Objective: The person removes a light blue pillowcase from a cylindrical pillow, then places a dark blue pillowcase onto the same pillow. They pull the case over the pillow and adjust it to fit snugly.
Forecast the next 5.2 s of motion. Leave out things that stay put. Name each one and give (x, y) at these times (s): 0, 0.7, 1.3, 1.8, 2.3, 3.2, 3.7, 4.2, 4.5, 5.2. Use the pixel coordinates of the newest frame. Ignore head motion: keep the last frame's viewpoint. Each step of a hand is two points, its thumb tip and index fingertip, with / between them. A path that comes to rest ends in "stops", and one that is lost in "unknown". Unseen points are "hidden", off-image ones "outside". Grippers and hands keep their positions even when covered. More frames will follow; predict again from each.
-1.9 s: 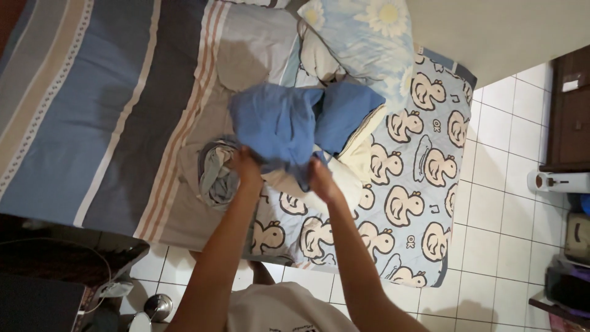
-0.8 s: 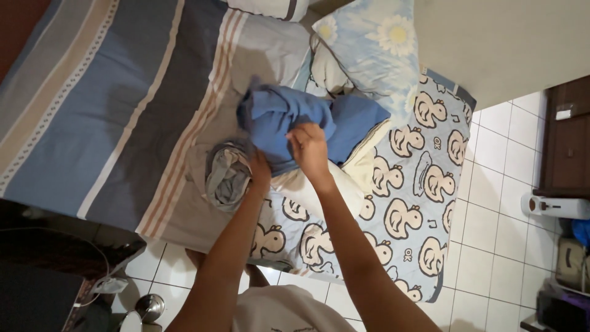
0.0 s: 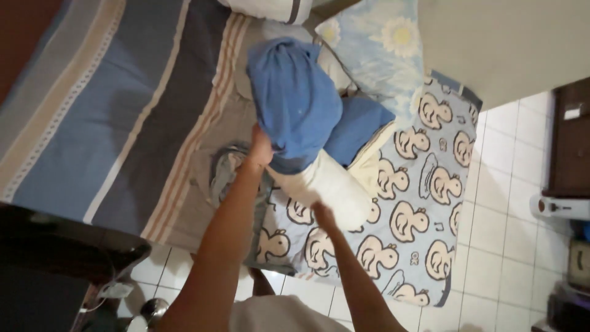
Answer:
dark blue bolster pillowcase: (293, 103) (284, 145) (291, 156) (282, 159) (267, 136) (214, 103) (208, 91) (207, 55) (215, 58) (222, 98)
white cylindrical bolster pillow: (309, 171) (307, 181) (312, 185) (309, 185) (296, 176) (272, 145) (257, 142) (250, 129) (250, 123) (254, 164)
left hand: (260, 136)/(262, 138) (264, 148)/(267, 146) (271, 149)/(264, 157) (237, 156)/(239, 167) (235, 141)/(231, 137) (253, 150)/(245, 143) (247, 127)/(247, 118) (241, 147)/(248, 131) (211, 126)/(197, 124) (253, 149)/(245, 128)
right hand: (313, 207)/(311, 207) (336, 143)/(335, 149) (327, 159)/(326, 160) (321, 171)/(326, 169) (306, 153)/(307, 153) (274, 172)/(291, 137) (264, 150)/(275, 146) (275, 139)/(282, 138) (283, 126)/(292, 132) (259, 141)/(269, 139)

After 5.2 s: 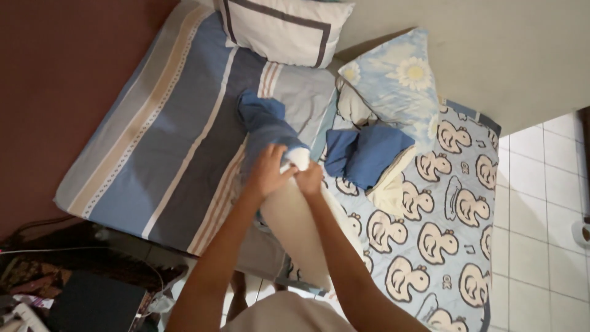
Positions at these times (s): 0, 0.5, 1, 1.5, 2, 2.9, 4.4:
dark blue bolster pillowcase: (267, 131) (279, 138) (291, 122) (312, 121) (280, 118) (306, 128) (283, 166)
white cylindrical bolster pillow: (290, 184) (291, 186) (295, 170) (314, 169) (286, 171) (278, 171) (247, 184)
left hand: (291, 171)/(285, 154) (318, 201)/(324, 205) (256, 169)/(246, 154) (284, 180)/(282, 178) (268, 163)/(265, 175) (235, 160)/(239, 163) (233, 185)/(229, 186)
right hand: (294, 165)/(302, 164) (283, 171)/(289, 170) (295, 156)/(299, 158) (286, 142)/(290, 149) (296, 143)/(296, 137) (285, 156)/(290, 148) (348, 165)/(350, 166)

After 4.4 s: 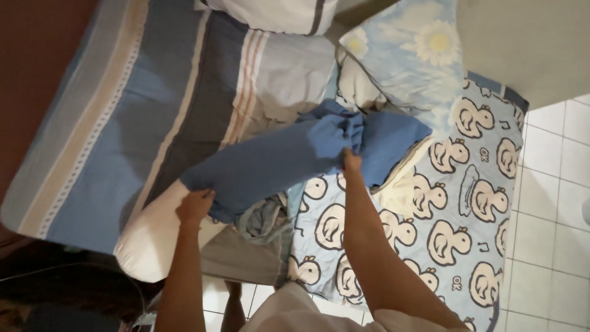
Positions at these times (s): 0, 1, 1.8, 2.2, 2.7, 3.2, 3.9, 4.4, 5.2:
dark blue bolster pillowcase: (272, 161) (268, 171) (261, 175) (255, 173) (245, 175) (252, 170) (240, 178) (242, 179) (247, 177)
white cylindrical bolster pillow: (230, 184) (227, 189) (226, 187) (218, 189) (213, 189) (223, 183) (213, 188) stops
left hand: (213, 191)/(210, 191) (274, 173)/(267, 165) (294, 153)/(287, 147) (312, 154)/(309, 152) (307, 134)/(306, 135) (313, 131)/(314, 132) (321, 159)/(318, 150) (326, 179)/(325, 177) (307, 183)/(309, 182)
right hand: (347, 155)/(348, 154) (341, 155)/(359, 148) (305, 193)/(301, 175) (320, 190)/(319, 186) (328, 166)/(331, 164) (328, 163)/(338, 144) (327, 177)/(335, 159) (324, 173)/(328, 163) (322, 152)/(319, 135)

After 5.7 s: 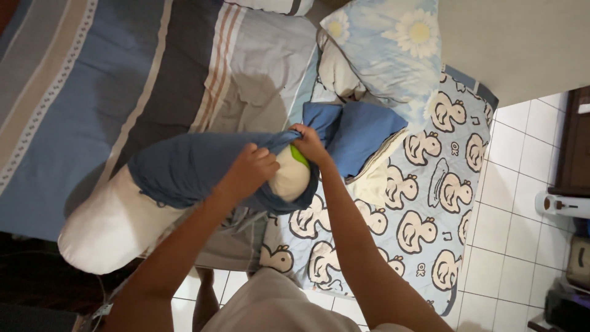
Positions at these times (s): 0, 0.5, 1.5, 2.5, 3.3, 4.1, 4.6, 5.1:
dark blue bolster pillowcase: (214, 169) (210, 175) (194, 181) (214, 211) (215, 216) (197, 217) (233, 183) (242, 207)
white cylindrical bolster pillow: (180, 183) (175, 184) (162, 194) (175, 221) (178, 237) (185, 254) (198, 191) (211, 198)
left hand: (275, 169)/(271, 170) (234, 138)/(238, 135) (263, 177)/(263, 175) (209, 197)/(200, 204) (185, 165)/(186, 162) (120, 100)/(115, 94) (238, 150)/(228, 138) (236, 200)/(228, 198)
right hand: (291, 141)/(285, 131) (278, 181)/(287, 159) (263, 177)/(271, 177) (272, 201)/(283, 201) (263, 269)/(265, 265) (284, 316)/(289, 314) (278, 244)/(276, 248) (326, 218)/(337, 213)

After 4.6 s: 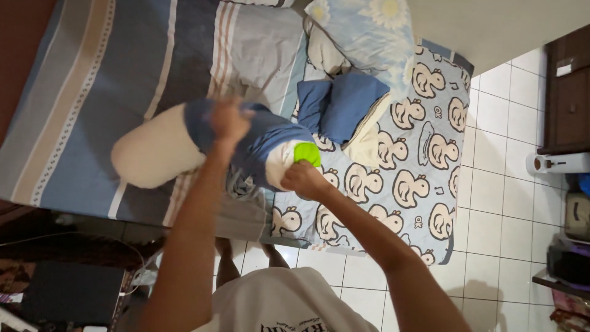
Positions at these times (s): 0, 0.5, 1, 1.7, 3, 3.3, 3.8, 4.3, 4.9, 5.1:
dark blue bolster pillowcase: (247, 138) (256, 157) (256, 151) (238, 144) (233, 148) (231, 138) (239, 141) (247, 150) (242, 159) (226, 151)
white cylindrical bolster pillow: (221, 143) (231, 150) (235, 142) (230, 132) (226, 138) (226, 133) (228, 131) (227, 136) (223, 144) (224, 146)
left hand: (248, 114)/(239, 105) (250, 154)/(244, 154) (234, 161)/(230, 157) (244, 174)/(244, 180) (219, 177)/(221, 184) (224, 180)/(224, 187) (237, 155)/(234, 158) (246, 148)/(245, 147) (211, 143)/(214, 147) (192, 122)/(193, 125)
right hand: (288, 181)/(287, 185) (324, 157)/(332, 155) (320, 162)/(326, 163) (303, 185)/(310, 158) (311, 192)/(312, 165) (306, 150)/(298, 146) (324, 138)/(312, 140) (309, 157)/(319, 138) (289, 170)/(303, 181) (305, 173)/(319, 187)

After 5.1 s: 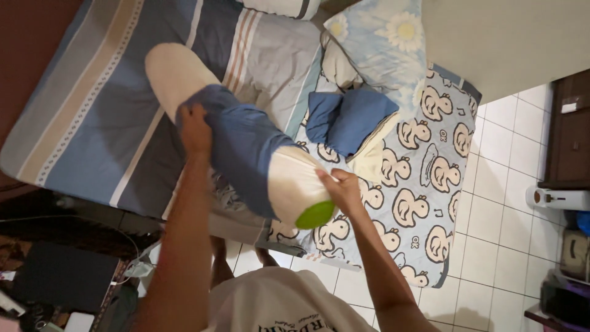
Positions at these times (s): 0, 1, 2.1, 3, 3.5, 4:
dark blue bolster pillowcase: (236, 144) (259, 118) (241, 128) (227, 142) (220, 139) (217, 138)
white cylindrical bolster pillow: (235, 138) (259, 118) (241, 130) (228, 142) (223, 144) (219, 142)
left hand: (206, 113)/(206, 116) (242, 133)/(242, 138) (278, 148)/(268, 139) (263, 153)/(263, 157) (262, 153)/(251, 149) (270, 147)/(260, 148)
right hand: (311, 173)/(324, 188) (336, 145)/(329, 147) (311, 164)/(315, 178) (284, 183)/(293, 198) (268, 188)/(278, 197) (257, 210)/(257, 209)

